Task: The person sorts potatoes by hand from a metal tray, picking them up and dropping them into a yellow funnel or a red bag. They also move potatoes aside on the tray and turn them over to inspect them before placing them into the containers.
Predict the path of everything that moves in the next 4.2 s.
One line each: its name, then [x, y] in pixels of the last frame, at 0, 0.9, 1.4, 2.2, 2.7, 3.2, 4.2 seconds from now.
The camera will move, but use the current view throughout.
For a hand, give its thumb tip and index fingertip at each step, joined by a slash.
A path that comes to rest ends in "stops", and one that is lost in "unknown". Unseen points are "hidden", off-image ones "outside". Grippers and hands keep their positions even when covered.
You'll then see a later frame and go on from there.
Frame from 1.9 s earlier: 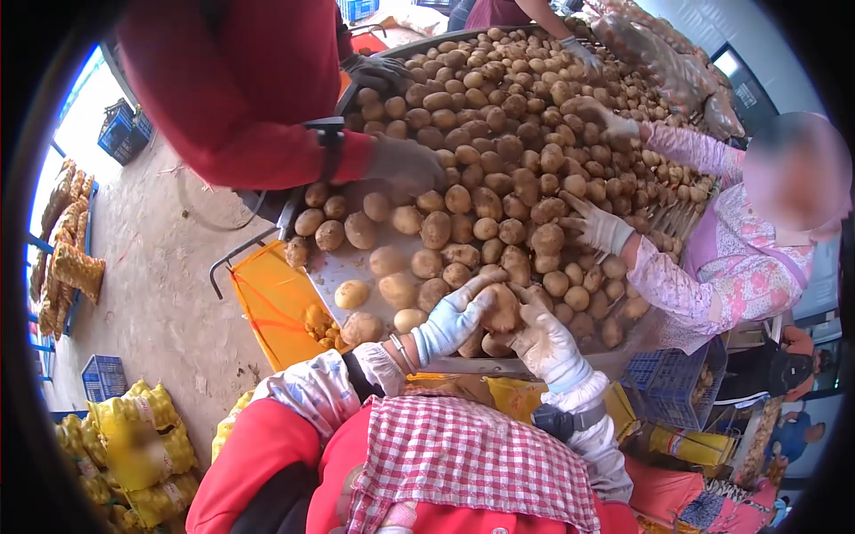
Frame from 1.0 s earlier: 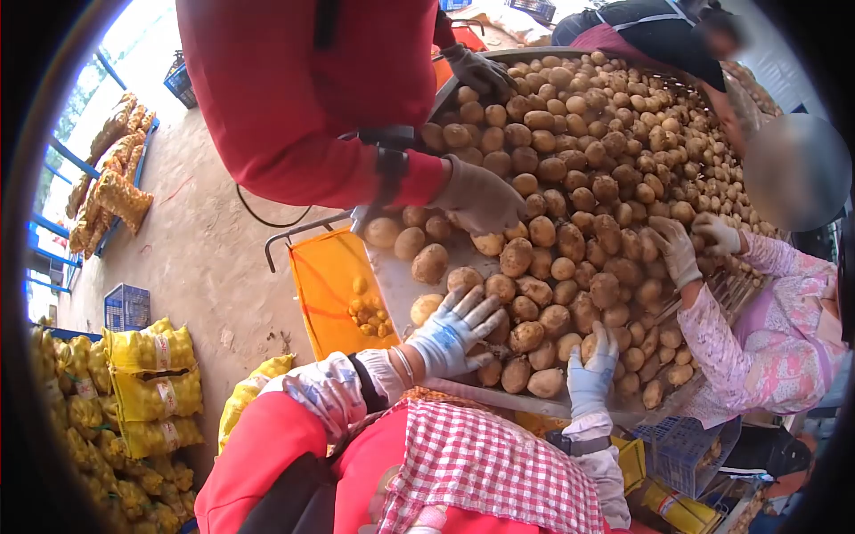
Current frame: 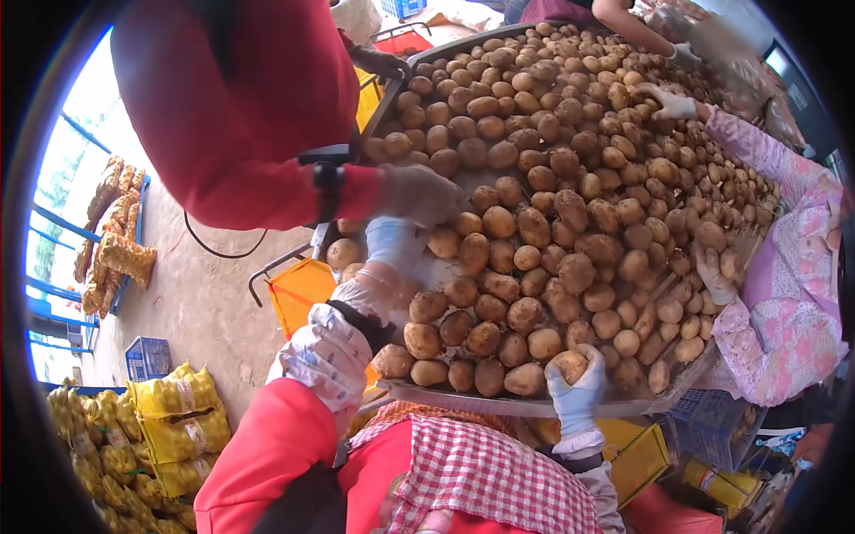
large round potato: [568, 366] [608, 376] [589, 403] [525, 281] [586, 432] [675, 499] [649, 457]
left hand: [422, 227]/[415, 213] [508, 285]/[519, 267] [528, 265]/[532, 263] [404, 270]/[462, 288] [501, 340]/[505, 303] [499, 333]/[509, 292] [508, 312]/[500, 278]
right hand: [545, 366]/[582, 345] [645, 372]/[611, 353] [621, 369]/[594, 370] [516, 291]/[530, 270] [616, 393]/[587, 389] [698, 504]/[692, 494] [663, 455]/[660, 432]

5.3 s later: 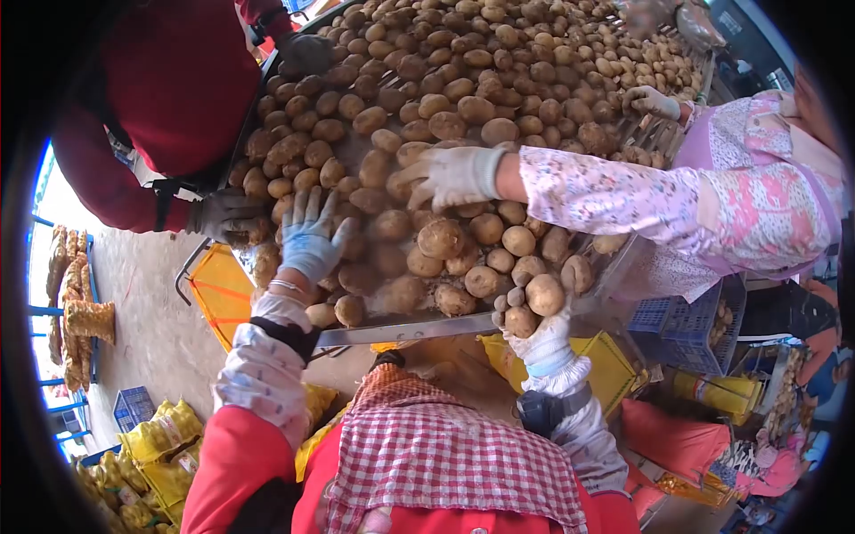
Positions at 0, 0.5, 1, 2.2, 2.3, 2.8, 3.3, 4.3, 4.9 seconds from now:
large round potato: [521, 320] [572, 391] [620, 494] hidden hidden hidden hidden hidden hidden
smooth round potato: [544, 294] [591, 368] [657, 514] hidden hidden hidden hidden hidden hidden
left hand: [343, 224]/[332, 190] [418, 290]/[419, 247] [415, 280]/[416, 244] [369, 217]/[342, 173] [365, 230]/[341, 188] [333, 316]/[323, 263] [348, 229]/[339, 207] [446, 197]/[466, 171] [440, 203]/[450, 174]
right hand: [572, 271]/[525, 276] [614, 354]/[582, 357] [639, 496]/[633, 484] [527, 299]/[531, 275] [491, 272]/[513, 233] [417, 285]/[430, 242] [462, 263]/[484, 258] [471, 270]/[493, 252] [478, 260]/[491, 251]

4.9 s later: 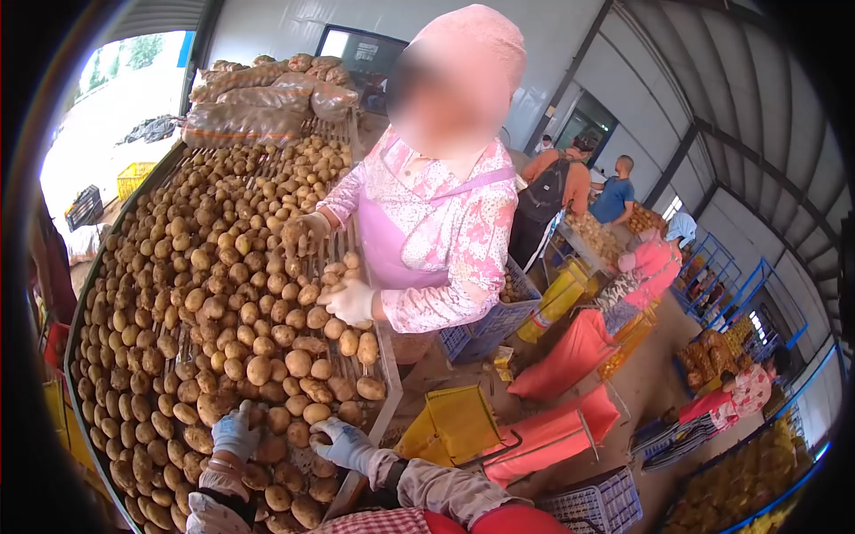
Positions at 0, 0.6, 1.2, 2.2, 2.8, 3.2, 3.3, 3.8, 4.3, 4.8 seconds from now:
handful of small potatoes: hidden hidden [421, 449] [542, 463] hidden hidden hidden hidden hidden hidden
left hand: [260, 429]/[247, 405] [311, 472]/[283, 429] [285, 494]/[262, 464] [316, 477]/[293, 468] [316, 477]/[291, 467] [323, 478]/[292, 462] [326, 480]/[294, 463] [332, 482]/[299, 442] unknown
right hand: [315, 441]/[315, 428] [323, 406]/[301, 418] [439, 411]/[413, 434] [555, 442]/[540, 451] [604, 421]/[596, 423] [562, 433]/[563, 428] [545, 432]/[551, 423] [461, 472]/[466, 445] stops

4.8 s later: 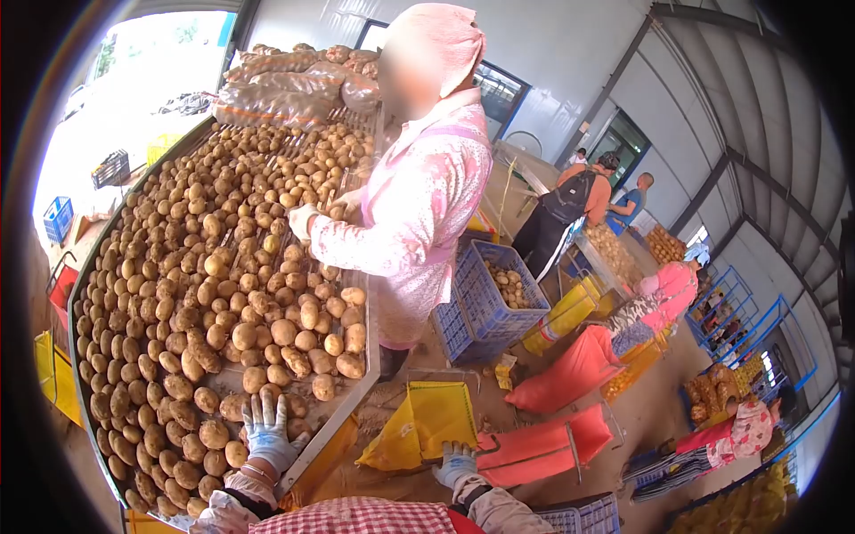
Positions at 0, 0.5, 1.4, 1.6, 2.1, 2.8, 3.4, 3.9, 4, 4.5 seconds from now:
left hand: [307, 439]/[278, 396] [301, 436]/[280, 398] [215, 400]/[193, 371] [212, 395]/[189, 368] [214, 393]/[191, 368] [214, 394]/[191, 365] [217, 398]/[192, 364] [218, 404]/[194, 372] [223, 410]/[196, 378] [255, 443]/[224, 411]

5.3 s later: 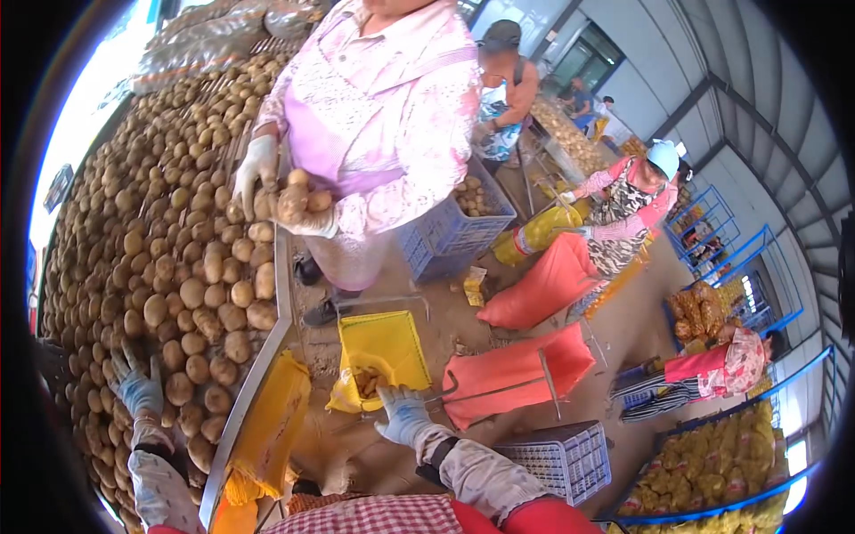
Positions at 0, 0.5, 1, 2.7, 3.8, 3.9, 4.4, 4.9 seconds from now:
left hand: [150, 365]/[122, 341] [176, 432]/[146, 405] [161, 384]/[141, 364] [162, 380]/[139, 365] [160, 384]/[139, 365] [161, 385]/[140, 367] [175, 411]/[151, 385] [210, 462]/[171, 413]
right hand: [378, 422]/[384, 384] [376, 427]/[378, 388] [377, 426]/[380, 389] [552, 511]/[556, 509] [519, 424]/[519, 431] [469, 455]/[469, 454] [429, 474]/[433, 461] [424, 470]/[433, 457]

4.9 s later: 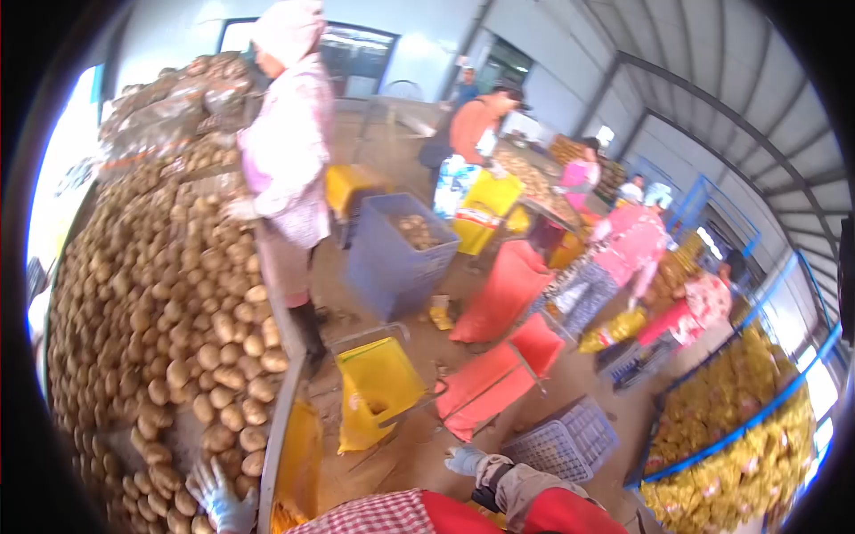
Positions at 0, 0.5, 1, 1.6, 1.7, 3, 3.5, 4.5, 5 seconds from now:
handful of brown potatoes: hidden hidden hidden hidden hidden [240, 363] [256, 360] [252, 359] [231, 380]
left hand: [256, 495]/[211, 457] [224, 470]/[193, 439] [193, 379]/[164, 349] [213, 381]/[200, 369] [216, 387]/[202, 377] [189, 341]/[176, 316] [152, 351]/[138, 332] [147, 377]/[131, 357] [173, 439]/[143, 423]
right hand: [442, 462]/[447, 451] [369, 436]/[364, 417] [248, 402]/[244, 371] [258, 397]/[248, 363] [259, 397]/[249, 363] [233, 342]/[227, 357] [250, 346]/[250, 359] [244, 340]/[244, 364] [227, 341]/[213, 371]

